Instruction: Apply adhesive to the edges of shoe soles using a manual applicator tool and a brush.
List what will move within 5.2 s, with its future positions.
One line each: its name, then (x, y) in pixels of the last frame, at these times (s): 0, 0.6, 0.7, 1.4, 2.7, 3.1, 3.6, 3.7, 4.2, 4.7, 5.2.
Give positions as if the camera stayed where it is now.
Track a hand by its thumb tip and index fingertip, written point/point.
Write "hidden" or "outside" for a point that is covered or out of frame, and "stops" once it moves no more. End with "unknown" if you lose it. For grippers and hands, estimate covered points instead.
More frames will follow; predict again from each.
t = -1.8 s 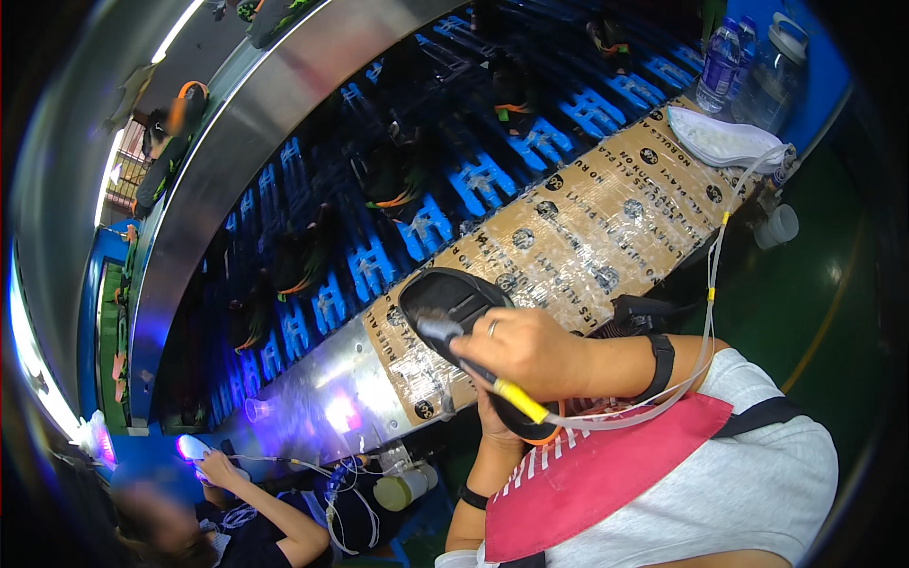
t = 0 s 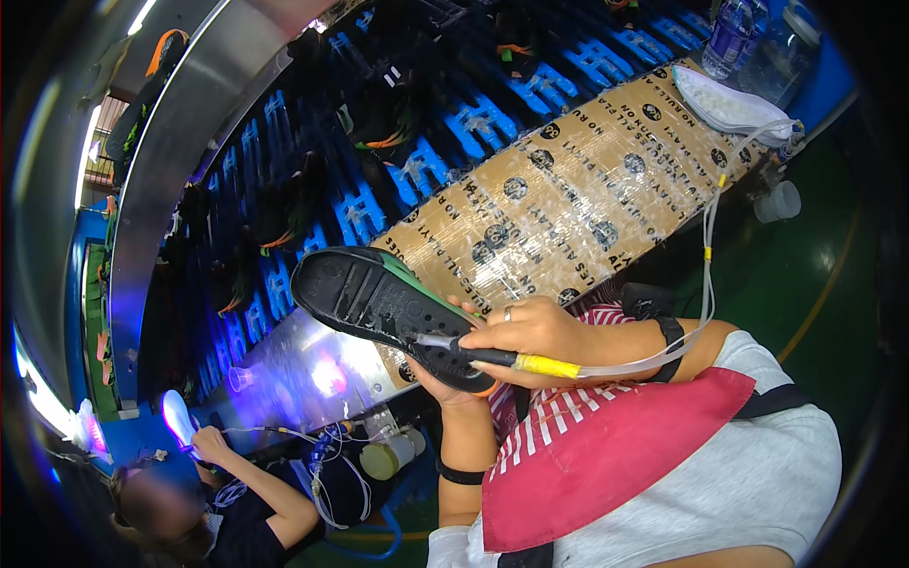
black shoe sole with orange and green trim: (395, 315) (361, 330) (358, 331) (349, 326) (496, 312) (489, 314) (478, 309) (449, 293) (386, 323) (438, 323) (471, 314)
tube-fed glue brush with yellow tape: (504, 359) (499, 375) (500, 372) (513, 382) (521, 387) (521, 385) (518, 383) (519, 371) (528, 317) (517, 304) (463, 287)
left hand: (405, 348)/(433, 301) (372, 358)/(393, 310) (369, 359)/(391, 310) (360, 374)/(397, 304) (448, 328)/(467, 309) (449, 325)/(467, 311) (441, 318)/(457, 307) (414, 310)/(431, 292) (353, 354)/(370, 311) (407, 361)/(441, 316) (435, 363)/(475, 316)
right hand: (485, 373)/(469, 354) (492, 401)/(464, 381) (492, 399)/(464, 378) (506, 409)/(480, 394) (514, 400)/(487, 392) (515, 397)/(493, 395) (515, 395)/(491, 392) (518, 393)/(494, 383) (523, 345)/(500, 323) (495, 323)/(479, 307) (449, 286)/(450, 264)

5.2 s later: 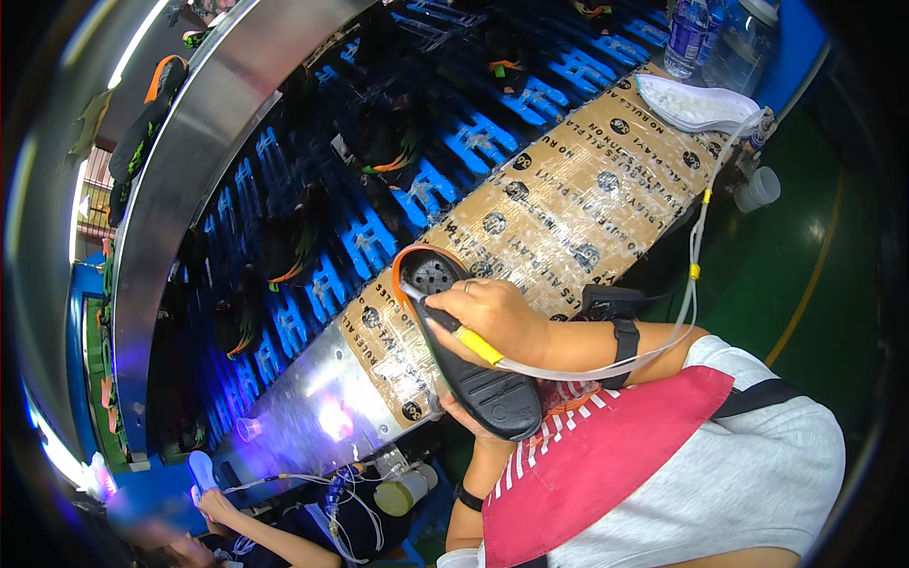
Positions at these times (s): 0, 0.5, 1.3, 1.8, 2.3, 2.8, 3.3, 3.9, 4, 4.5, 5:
black shoe sole with orange and green trim: (466, 348) (459, 350) (434, 344) (405, 337) (386, 344) (370, 353) (353, 368) (374, 346) (386, 342) (428, 336) (475, 352)
tube-fed glue brush with yellow tape: (452, 325) (446, 334) (450, 364) (460, 410) (468, 407) (476, 410) (488, 429) (507, 432) stops
left hand: (436, 399)/(470, 350) (432, 398)/(463, 348) (432, 395)/(441, 353) (404, 403)/(432, 339) (391, 407)/(412, 336) (382, 406)/(395, 335) (357, 421)/(366, 346) (347, 423)/(385, 342) (352, 412)/(391, 337) (365, 395)/(402, 340) (413, 371)/(442, 347)
right hand: (439, 326)/(437, 305) (435, 338)/(434, 318) (442, 370)/(431, 352) (453, 413)/(443, 396) (454, 422)/(444, 404) (465, 426)/(451, 407) (483, 450)/(456, 434) (499, 441)/(475, 436) (506, 446)/(481, 442) (518, 437)/(479, 442) (518, 431)/(485, 432)

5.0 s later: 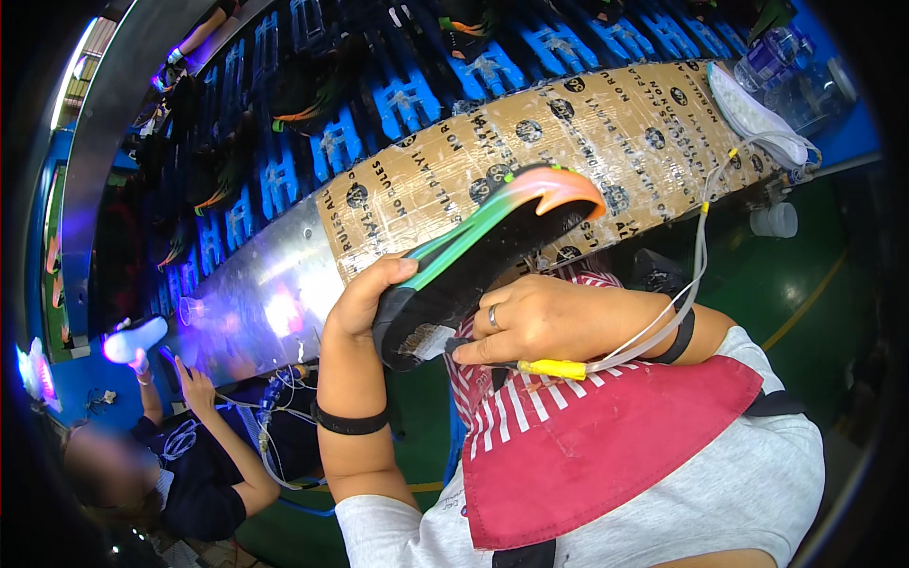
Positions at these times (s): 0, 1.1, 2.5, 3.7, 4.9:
black shoe sole with orange and green trim: (480, 258) (464, 284) (455, 252) hidden hidden
tube-fed glue brush with yellow tape: (504, 361) (528, 340) (550, 200) (554, 185) (511, 126)
left hand: (403, 263)/(439, 244) (412, 268)/(435, 276) (395, 271)/(435, 243) (69, 430)/(56, 391) (63, 259)/(44, 277)
right hand: (510, 364)/(473, 355) (529, 338)/(493, 339) (519, 220)/(512, 194) (537, 199)/(527, 174) (496, 137)/(495, 125)

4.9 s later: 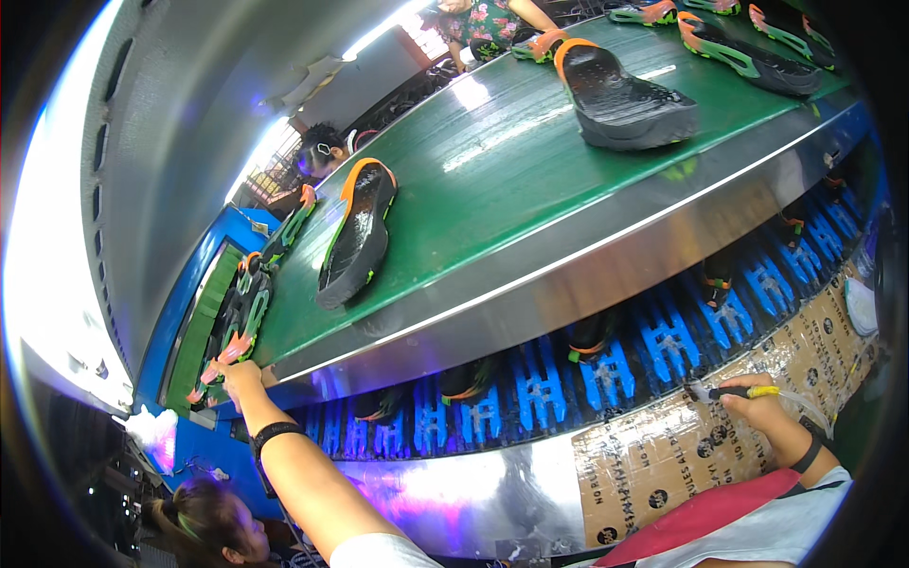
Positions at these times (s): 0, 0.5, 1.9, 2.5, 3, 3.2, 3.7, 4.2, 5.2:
black shoe sole with orange and green trim: (244, 327) (219, 340) (562, 512) (624, 511) (654, 505) (643, 511) (633, 511) (613, 507) (575, 523)
tube-fed glue brush with yellow tape: (733, 392) (709, 388) (753, 469) (751, 501) (682, 546) (701, 540) (688, 547) (683, 567) (679, 566)
left hand: (241, 361)/(206, 358) (239, 357)/(229, 362) (547, 542)/(567, 519) (615, 522)/(658, 500) (646, 527)/(673, 500) (636, 529)/(666, 505) (619, 531)/(658, 511) (613, 538)/(652, 512) (565, 554)/(604, 508)
right hand: (723, 401)/(721, 389) (700, 401)/(696, 386) (745, 480)/(739, 462) (734, 512)/(733, 497) (680, 540)/(677, 529) (686, 541)/(688, 529) (677, 551)/(678, 537) outside/(667, 563) outside

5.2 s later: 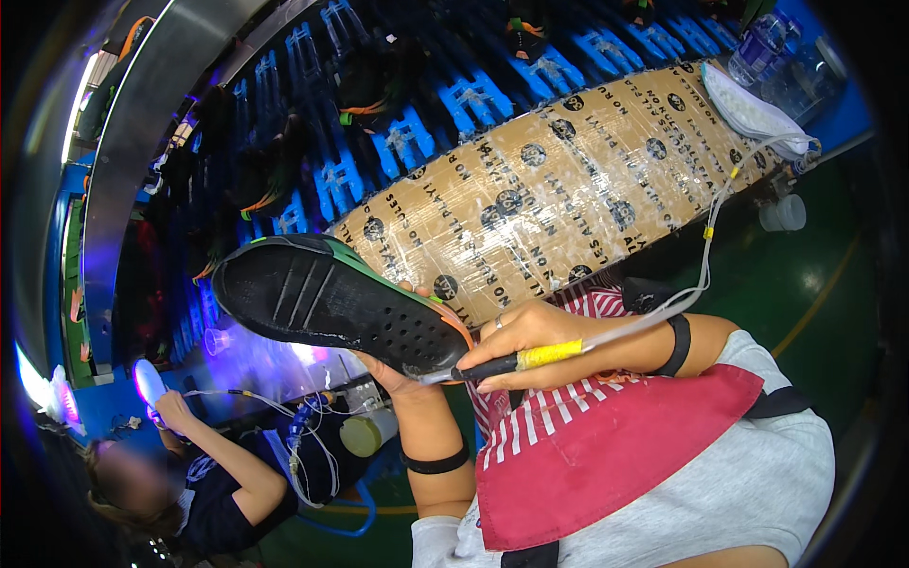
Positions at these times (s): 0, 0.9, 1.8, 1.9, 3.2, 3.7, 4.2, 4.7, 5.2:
black shoe sole with orange and green trim: (344, 305) (325, 310) (465, 278) (465, 279) (302, 318) (417, 330) hidden hidden hidden
tube-fed glue brush with yellow tape: (500, 365) (508, 375) (524, 382) (526, 379) (534, 311) (538, 275) (492, 275) (461, 279) (474, 277)
left hand: (345, 349)/(380, 285) (341, 369)/(372, 296) (415, 300)/(438, 277) (419, 298)/(440, 276) (304, 331)/(310, 287) (378, 362)/(425, 318) unknown
right hand: (491, 388)/(466, 366) (495, 396)/(472, 382) (516, 375)/(483, 380) (516, 375)/(484, 380) (519, 338)/(497, 316) (523, 296)/(505, 271) (468, 279)/(461, 247) (444, 285)/(440, 257) (453, 282)/(449, 254)

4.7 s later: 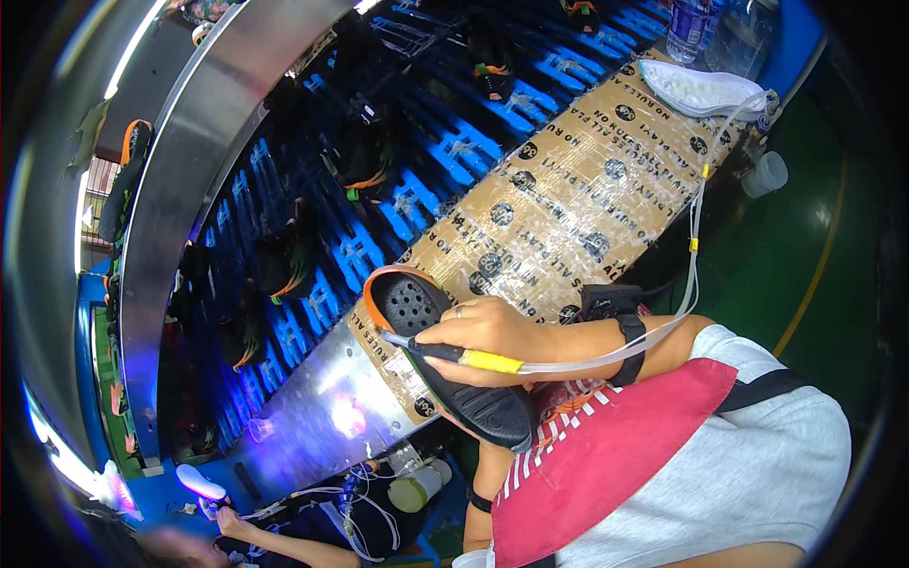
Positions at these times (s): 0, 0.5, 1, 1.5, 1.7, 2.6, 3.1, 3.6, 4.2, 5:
black shoe sole with orange and green trim: hidden hidden hidden (396, 348) (383, 351) (378, 361) (351, 378) (366, 351) (383, 342) (481, 365)
tube-fed glue brush with yellow tape: (449, 352) (457, 350) (454, 371) (474, 419) (478, 399) (488, 411) (510, 436) (517, 429) stops
right hand: (436, 360)/(427, 338) (440, 357)/(430, 336) (448, 387)/(433, 366) (467, 417)/(445, 406) (471, 415)/(452, 399) (482, 427)/(463, 413) (503, 453)/(474, 444) (508, 433)/(483, 433) (521, 434)/(485, 442) (531, 429)/(498, 435)

